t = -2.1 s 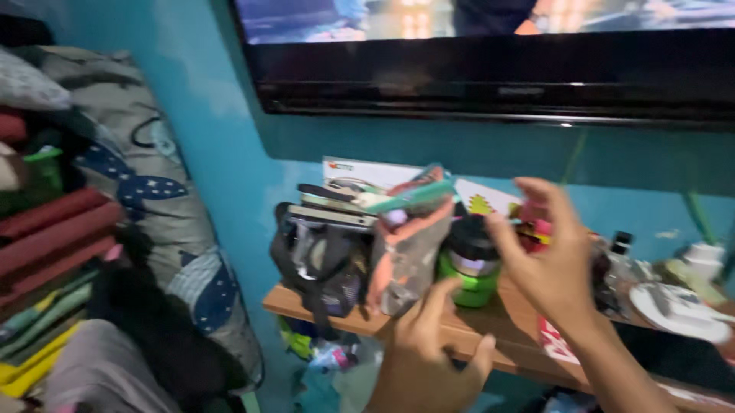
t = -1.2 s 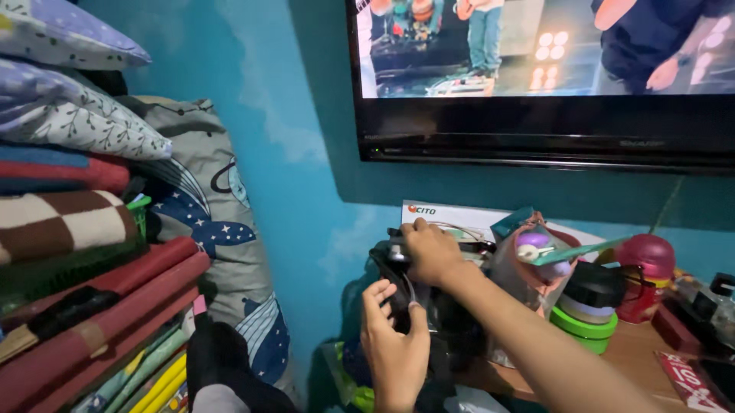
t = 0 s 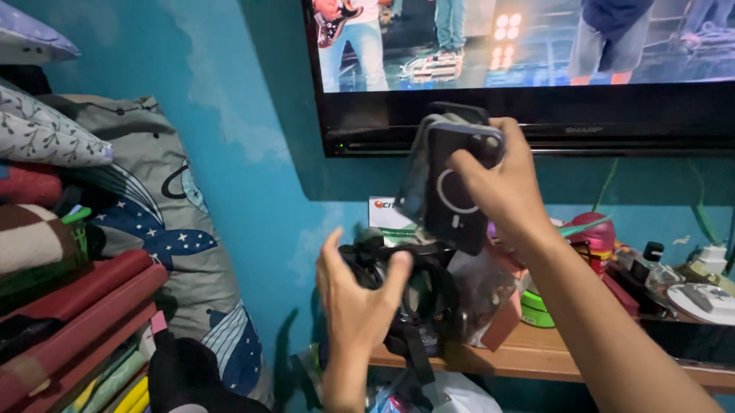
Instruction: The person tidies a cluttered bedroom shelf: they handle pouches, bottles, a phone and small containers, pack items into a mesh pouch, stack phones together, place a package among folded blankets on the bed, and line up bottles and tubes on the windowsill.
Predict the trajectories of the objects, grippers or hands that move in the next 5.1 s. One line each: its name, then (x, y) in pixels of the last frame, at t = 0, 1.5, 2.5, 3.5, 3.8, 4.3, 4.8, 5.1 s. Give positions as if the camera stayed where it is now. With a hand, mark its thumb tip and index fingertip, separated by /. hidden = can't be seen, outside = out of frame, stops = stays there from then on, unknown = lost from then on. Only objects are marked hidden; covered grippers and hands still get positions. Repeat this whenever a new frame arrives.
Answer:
stack of phone cases: (450, 181) (406, 409) outside outside outside outside outside outside
left hand: (404, 257)/(336, 229) outside/(439, 409) outside/(446, 396) outside/(498, 385) outside/(483, 403) outside/(446, 391) outside outside
right hand: (453, 153)/(471, 125) (466, 379)/(453, 339) outside outside/(549, 393) outside outside/(535, 411) outside/(550, 401) outside/(549, 411)

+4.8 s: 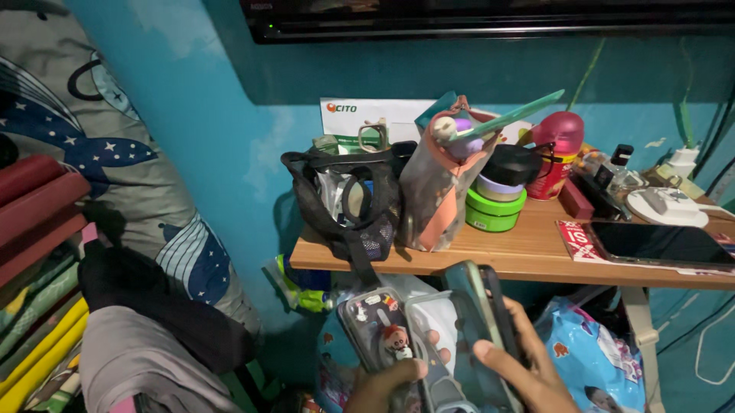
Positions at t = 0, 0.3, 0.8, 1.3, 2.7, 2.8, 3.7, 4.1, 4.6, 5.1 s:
stack of phone cases: (427, 342) (426, 352) (427, 344) (442, 342) (484, 353) (482, 351) (472, 349) (466, 350) (459, 345) (452, 348)
left hand: (418, 368)/(416, 336) (420, 373)/(419, 332) (412, 352)/(425, 314) (374, 326)/(419, 306) (404, 318)/(425, 283) (417, 323)/(434, 290) (443, 324)/(458, 308) (425, 321)/(463, 313) (415, 327)/(470, 307) (417, 329)/(469, 316)
right hand: (481, 344)/(485, 300) (472, 349)/(485, 309) (441, 384)/(465, 312) (474, 371)/(495, 302) (523, 388)/(542, 311) (492, 397)/(516, 306) (468, 374)/(485, 303) (470, 383)/(480, 309) (452, 378)/(472, 306) (432, 385)/(467, 312)

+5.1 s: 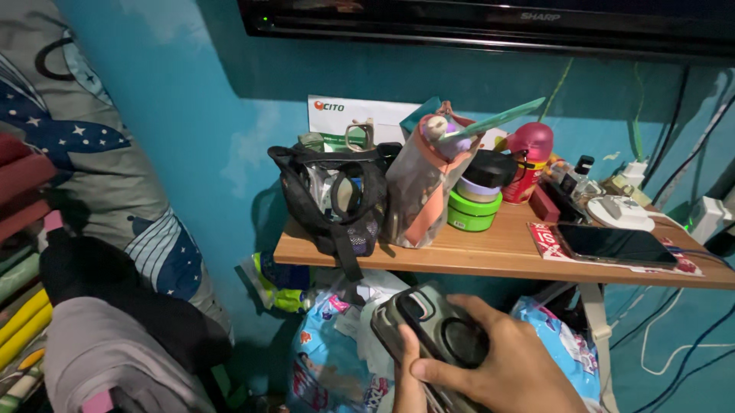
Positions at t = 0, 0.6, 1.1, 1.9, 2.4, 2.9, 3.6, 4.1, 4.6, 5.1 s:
stack of phone cases: (434, 341) (429, 352) (419, 358) (367, 313) (289, 300) (273, 279) (270, 190) (238, 199) (244, 202) (253, 201)
beige glasses with black watch: (358, 137) (358, 137) (358, 137) (358, 137) hidden hidden (380, 108) (294, 34) (290, 150) (280, 142)
left hand: (400, 324)/(449, 311) (373, 337)/(399, 311) (403, 374)/(404, 303) (375, 312)/(374, 277) (338, 286)/(338, 255) (265, 241)/(267, 220) (268, 167)/(266, 157) (201, 182)/(232, 163) (202, 188)/(240, 167) (213, 187)/(242, 168)
right hand: (418, 373)/(449, 305) (480, 393)/(465, 328) (460, 385)/(438, 351) (395, 341)/(389, 323) (340, 179)/(335, 142) (370, 158)/(357, 141) (399, 99)/(394, 85) (330, 60)/(323, 32) (333, 181)/(320, 149) (316, 179)/(321, 165)

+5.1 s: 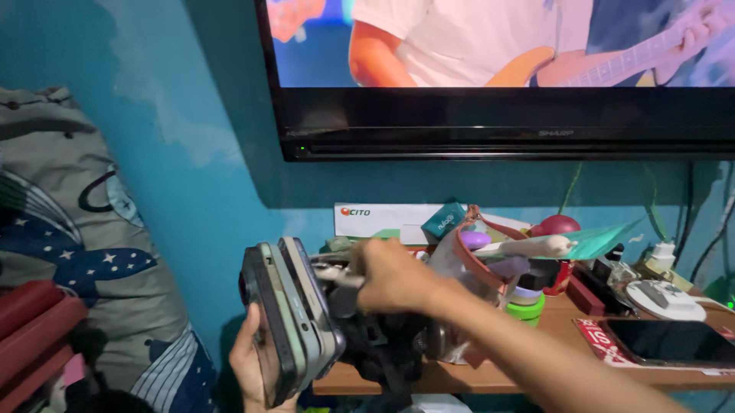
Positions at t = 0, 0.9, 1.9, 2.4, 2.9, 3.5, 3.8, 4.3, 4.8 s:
stack of phone cases: (291, 319) (295, 318) (320, 300) (342, 291) (326, 294) (324, 264) (363, 227) (392, 222) (386, 244)
beige glasses with black watch: (339, 273) (359, 272) (385, 288) stops
left hand: (250, 308)/(278, 283) (259, 303)/(288, 281) (291, 279)/(321, 267) (324, 267)/(349, 262) (312, 268)/(336, 267) (321, 239)/(331, 242) (359, 195)/(362, 200) (401, 191)/(401, 204) (394, 219)/(394, 233)
right hand: (361, 293)/(361, 275) (364, 277)/(370, 268) (367, 271)/(386, 259) (376, 234)/(385, 220) (413, 247)/(408, 241) (399, 214)/(396, 199) (385, 165)/(413, 192) (679, 212)/(654, 202) (598, 349)/(587, 343)

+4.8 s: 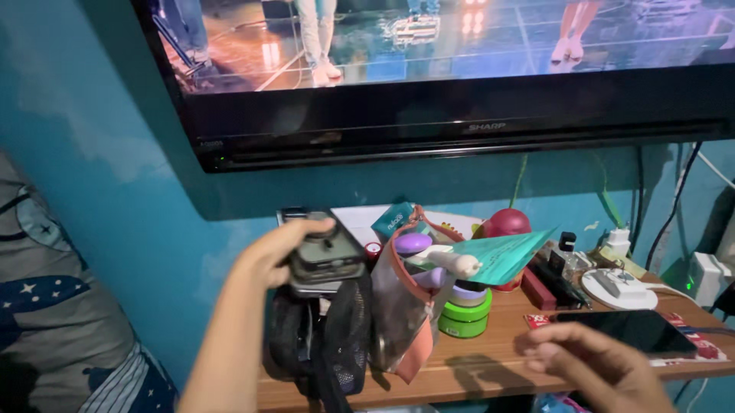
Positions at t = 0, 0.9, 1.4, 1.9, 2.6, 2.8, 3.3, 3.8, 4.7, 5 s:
stack of phone cases: (324, 252) (342, 249) stops
clear packet with teal top: (496, 257) (496, 257) (496, 257) (496, 257) (517, 256) (485, 200) (541, 136) (501, 134) (351, 187) (341, 196)
clear pouch with peach trim: (408, 304) (408, 304) (408, 304) (408, 304) (408, 304) (416, 301) (423, 291) stops
left hand: (333, 224)/(337, 239) (293, 211)/(304, 219) (299, 213)/(292, 217) (407, 202)/(370, 172) (485, 291)/(423, 233) (480, 297)/(396, 249) (467, 277)/(420, 238) (424, 282)/(386, 244) (368, 292)/(328, 260) (369, 294)/(327, 258)
right hand: (548, 350)/(538, 343) outside/(509, 409) (471, 348)/(457, 313) (501, 325)/(480, 299) (521, 266)/(513, 227) (498, 185)/(483, 173) (555, 125)/(538, 112) (500, 145)/(502, 115) (362, 170)/(370, 169) (358, 183)/(363, 181)

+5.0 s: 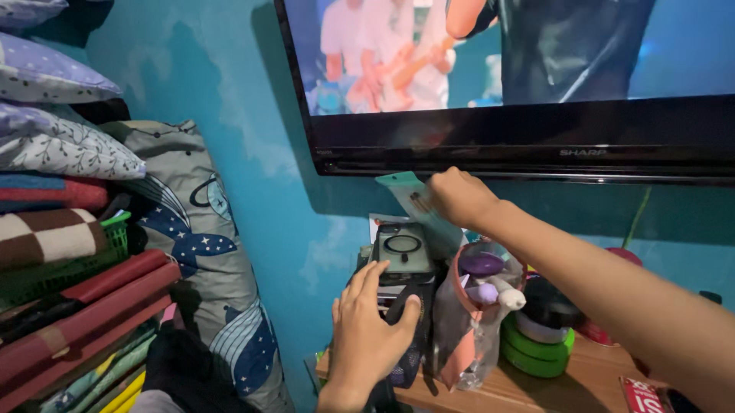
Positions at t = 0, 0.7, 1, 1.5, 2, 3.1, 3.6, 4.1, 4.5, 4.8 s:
clear packet with teal top: (417, 209) (403, 220) (396, 219) (424, 226) stops
left hand: (412, 300)/(383, 260) (411, 305)/(384, 261) (412, 309)/(375, 254) (444, 333)/(421, 266) (470, 315)/(437, 276) (509, 361)/(439, 323) (499, 393)/(440, 336) outside/(558, 399) outside/(640, 391) outside/(622, 376)
right hand: (435, 199)/(441, 198) (439, 236)/(435, 219) (439, 231)/(429, 230) (530, 358)/(467, 294) (483, 297)/(462, 250) (541, 352)/(572, 279) (542, 369)/(586, 286) (663, 365)/(656, 339) (675, 372)/(683, 349) (688, 371)/(693, 349)

